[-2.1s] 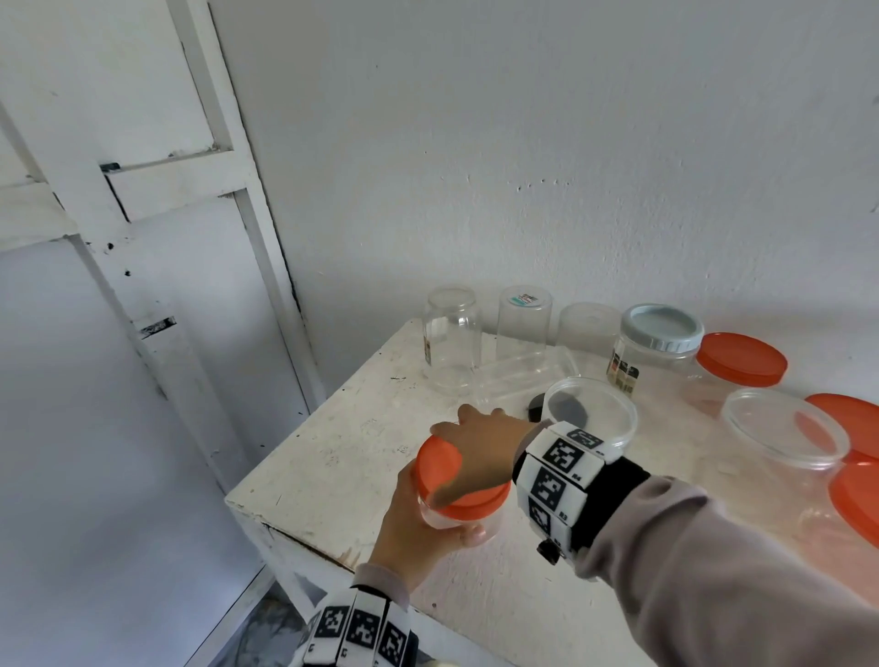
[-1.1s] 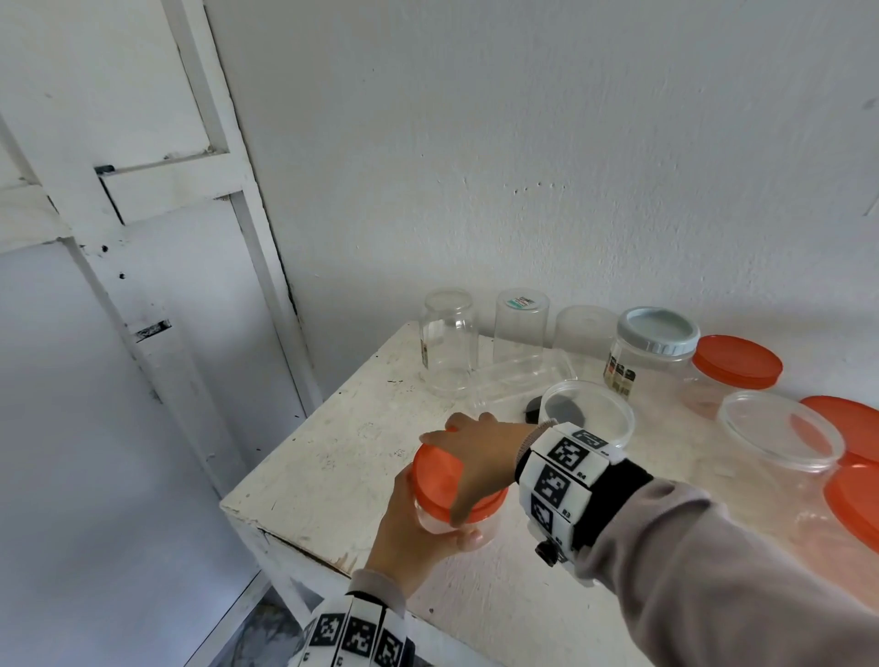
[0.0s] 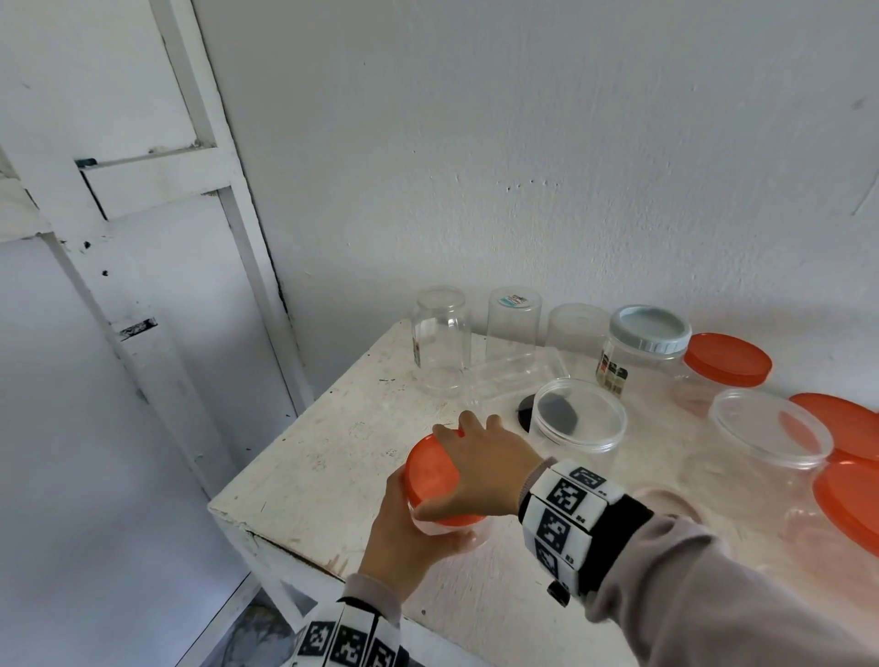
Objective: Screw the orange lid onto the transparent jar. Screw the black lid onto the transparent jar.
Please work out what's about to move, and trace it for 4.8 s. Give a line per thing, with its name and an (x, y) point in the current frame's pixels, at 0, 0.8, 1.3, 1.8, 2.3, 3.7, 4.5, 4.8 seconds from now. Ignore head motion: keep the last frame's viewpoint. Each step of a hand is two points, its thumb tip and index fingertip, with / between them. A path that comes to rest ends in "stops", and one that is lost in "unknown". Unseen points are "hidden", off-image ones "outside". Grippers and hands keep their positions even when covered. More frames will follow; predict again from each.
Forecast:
orange lid: (439, 477) (442, 480) (382, 441) (377, 437) (378, 437) (377, 437) (383, 428) (383, 428)
short transparent jar: (450, 531) (451, 530) (387, 484) (382, 482) (386, 482) (389, 480) stops
clear jar with translucent lid: (577, 439) (577, 439) (577, 439) (577, 439) (590, 442) (642, 421) stops
tall transparent jar: (511, 378) (511, 378) (511, 378) (511, 378) (511, 378) (511, 383) (657, 449) (747, 493)
left hand: (476, 533)/(420, 459) (470, 533)/(417, 456) (404, 493)/(353, 430) (396, 490)/(349, 430) (400, 488)/(352, 428) (401, 488)/(349, 429) (544, 430)/(525, 381) (572, 428)/(546, 390)
right hand: (413, 512)/(433, 433) (414, 462)/(440, 421) (429, 397)/(454, 360) (502, 420)/(496, 385) (554, 449)/(555, 381) (513, 397)/(500, 358) (634, 495)/(650, 418) (726, 549)/(748, 444)

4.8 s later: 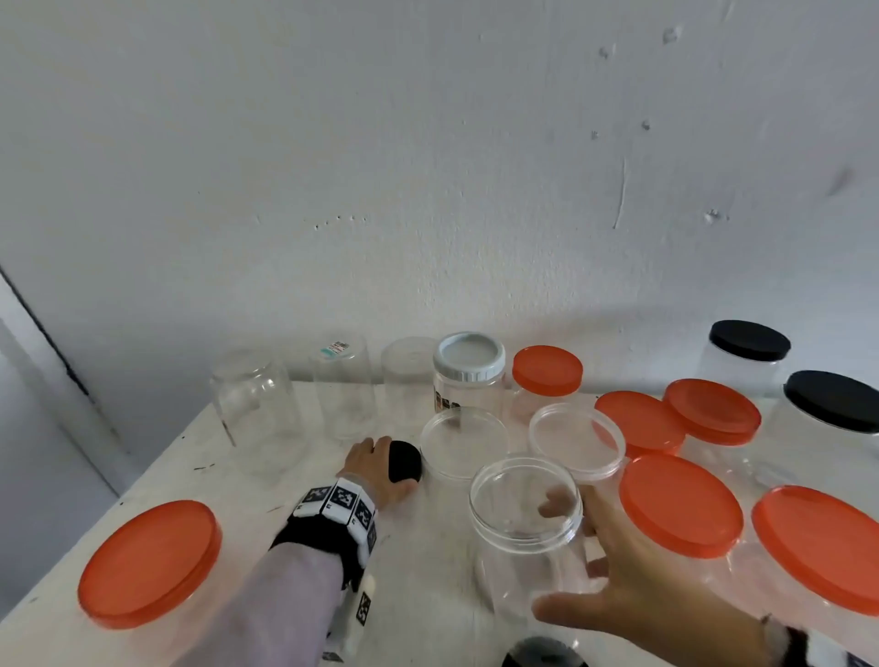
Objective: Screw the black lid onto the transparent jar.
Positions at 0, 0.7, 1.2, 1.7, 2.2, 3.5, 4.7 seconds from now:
tall transparent jar: (529, 553) (462, 611) (417, 601) (425, 619) (415, 643) (411, 636) (408, 635)
black lid: (401, 462) (371, 483) (378, 477) (417, 511) (410, 518) stops
left hand: (414, 477)/(387, 438) (393, 497)/(348, 452) (416, 510)/(367, 424) (451, 558)/(403, 435) (450, 612)/(401, 492) (447, 593)/(402, 504) (446, 593)/(404, 508)
right hand: (525, 616)/(540, 482) (440, 666)/(454, 504) (400, 617)/(424, 482) (403, 612)/(426, 479) (401, 577)/(391, 440) (394, 588)/(356, 473) (384, 581)/(369, 485)

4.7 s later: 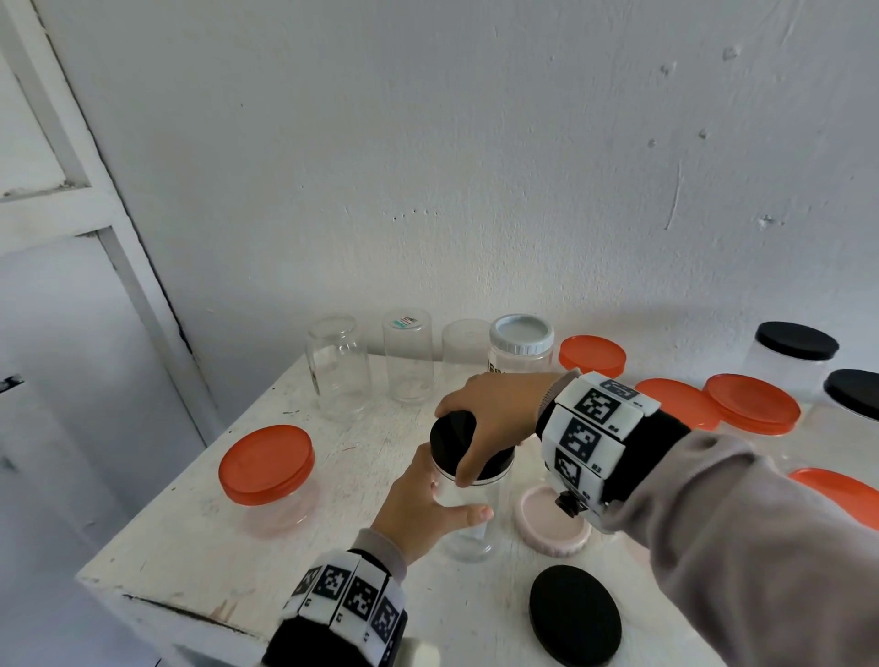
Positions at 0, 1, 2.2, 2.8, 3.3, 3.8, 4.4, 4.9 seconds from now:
right hand: (449, 482)/(436, 420) (463, 488)/(426, 417) (468, 488)/(421, 406) (459, 491)/(421, 410) (429, 473)/(453, 416) stops

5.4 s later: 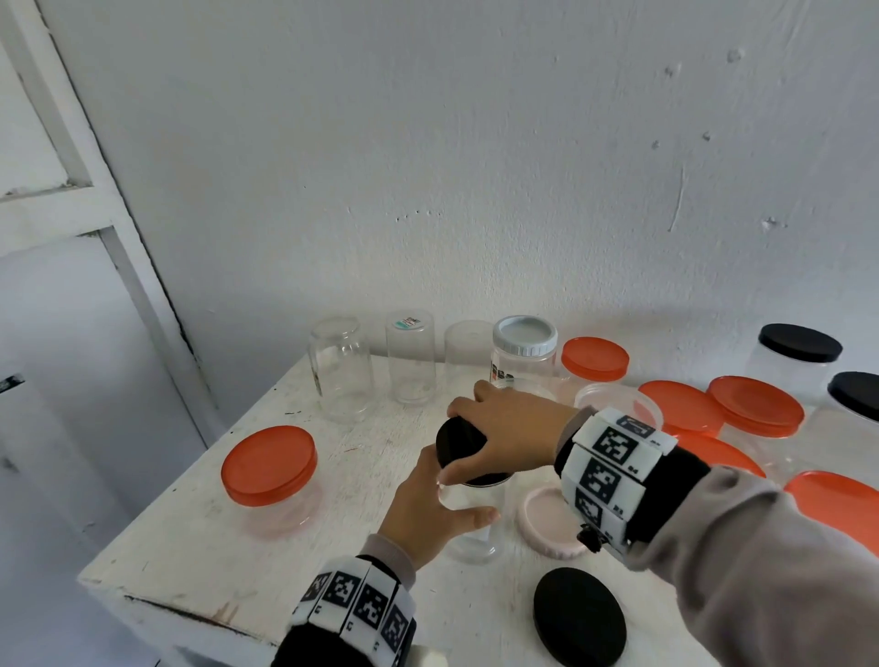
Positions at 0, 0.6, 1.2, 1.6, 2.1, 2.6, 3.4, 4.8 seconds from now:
orange lid: (269, 463) (269, 463) (269, 463) (269, 463) (269, 463) (269, 463) (269, 463) (286, 454)
tall transparent jar: (474, 507) (474, 509) (475, 509) (474, 509) (475, 509) (475, 507) (476, 507) outside
black lid: (471, 448) (469, 449) (470, 450) (470, 449) (469, 451) (469, 447) (469, 448) outside
left hand: (495, 507)/(461, 454) (496, 506)/(459, 448) (498, 504)/(459, 448) (496, 505)/(460, 448) (498, 507)/(461, 452) (501, 504)/(463, 451) (502, 505)/(462, 452) (319, 474)/(287, 431)
right hand: (437, 480)/(447, 419) (434, 475)/(455, 414) (456, 484)/(442, 415) (440, 479)/(458, 420) (435, 481)/(441, 423) (432, 472)/(464, 422) (461, 486)/(444, 413) outside

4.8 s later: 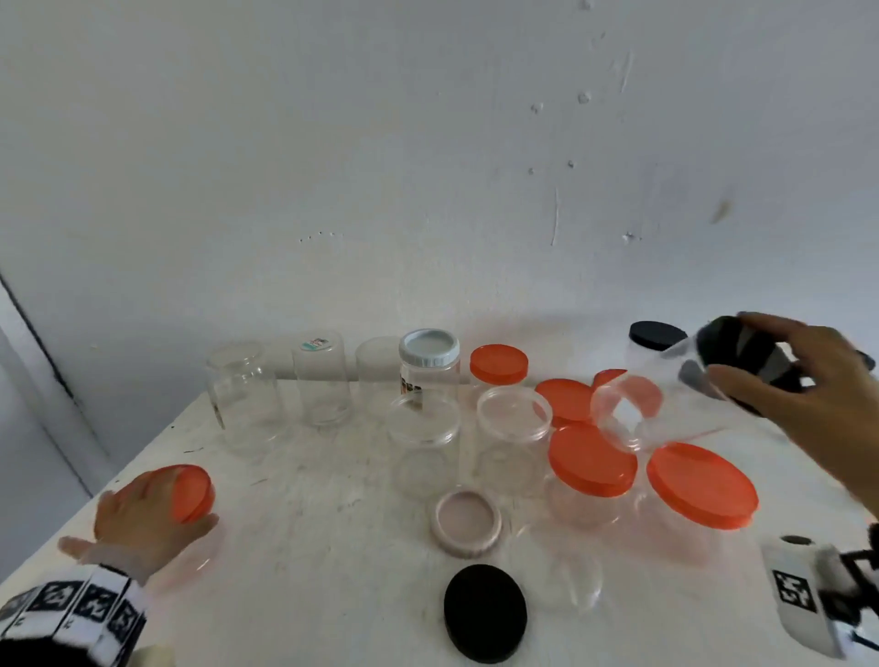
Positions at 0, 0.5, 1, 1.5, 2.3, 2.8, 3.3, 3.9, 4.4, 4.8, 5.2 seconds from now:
orange lid: (176, 495) (206, 481) (233, 464) (223, 459) (212, 452) (215, 460) (213, 472) stops
short transparent jar: (185, 557) (218, 538) (246, 512) (239, 506) (231, 501) (236, 510) (228, 519) stops
tall transparent jar: (666, 393) (813, 460) (771, 457) hidden hidden hidden hidden hidden hidden hidden hidden
black lid: (742, 360) (835, 408) (789, 399) hidden hidden hidden hidden hidden hidden hidden hidden
tall transparent jar with sticker: (323, 378) (323, 378) (323, 378) (323, 378) (315, 381) (315, 379) (379, 378) (444, 430) (397, 448) (357, 486) (374, 505)
black lid: (485, 612) (485, 612) (485, 612) (485, 612) (485, 612) (485, 612) (485, 612) (488, 617) (298, 481) (294, 417) (343, 447)
left hand: (221, 512)/(182, 470) (240, 499)/(192, 481) (267, 475)/(232, 449) (261, 473)/(231, 444) (259, 467)/(224, 433) (259, 470)/(226, 437) (395, 527)/(397, 484) (495, 657)/(498, 566) (300, 469)/(303, 463) (313, 421)/(303, 402) (366, 470)/(342, 409)
right hand: (697, 368)/(733, 314) (793, 434)/(839, 422) unknown

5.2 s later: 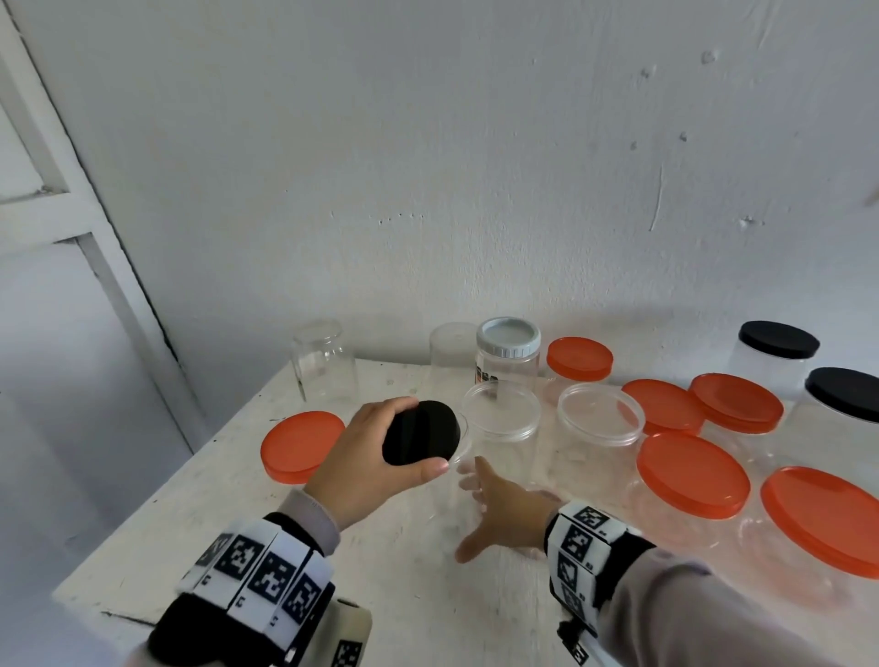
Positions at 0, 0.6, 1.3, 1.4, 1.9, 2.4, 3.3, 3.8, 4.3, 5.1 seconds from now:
tall transparent jar with sticker: (445, 492) (453, 513) stops
black lid: (420, 433) (451, 449) (444, 453) stops
left hand: (446, 460)/(422, 395) (481, 476)/(445, 393) (476, 518)/(439, 439) (476, 519)/(439, 440) (471, 519)/(442, 449) stops
right hand: (449, 552)/(456, 465) (446, 531)/(452, 432) (447, 497)/(410, 410) (446, 493)/(402, 418) (423, 492)/(423, 429) (427, 495)/(423, 432) (448, 497)/(403, 428) (433, 499)/(415, 423) (420, 497)/(413, 423) (428, 494)/(407, 427)

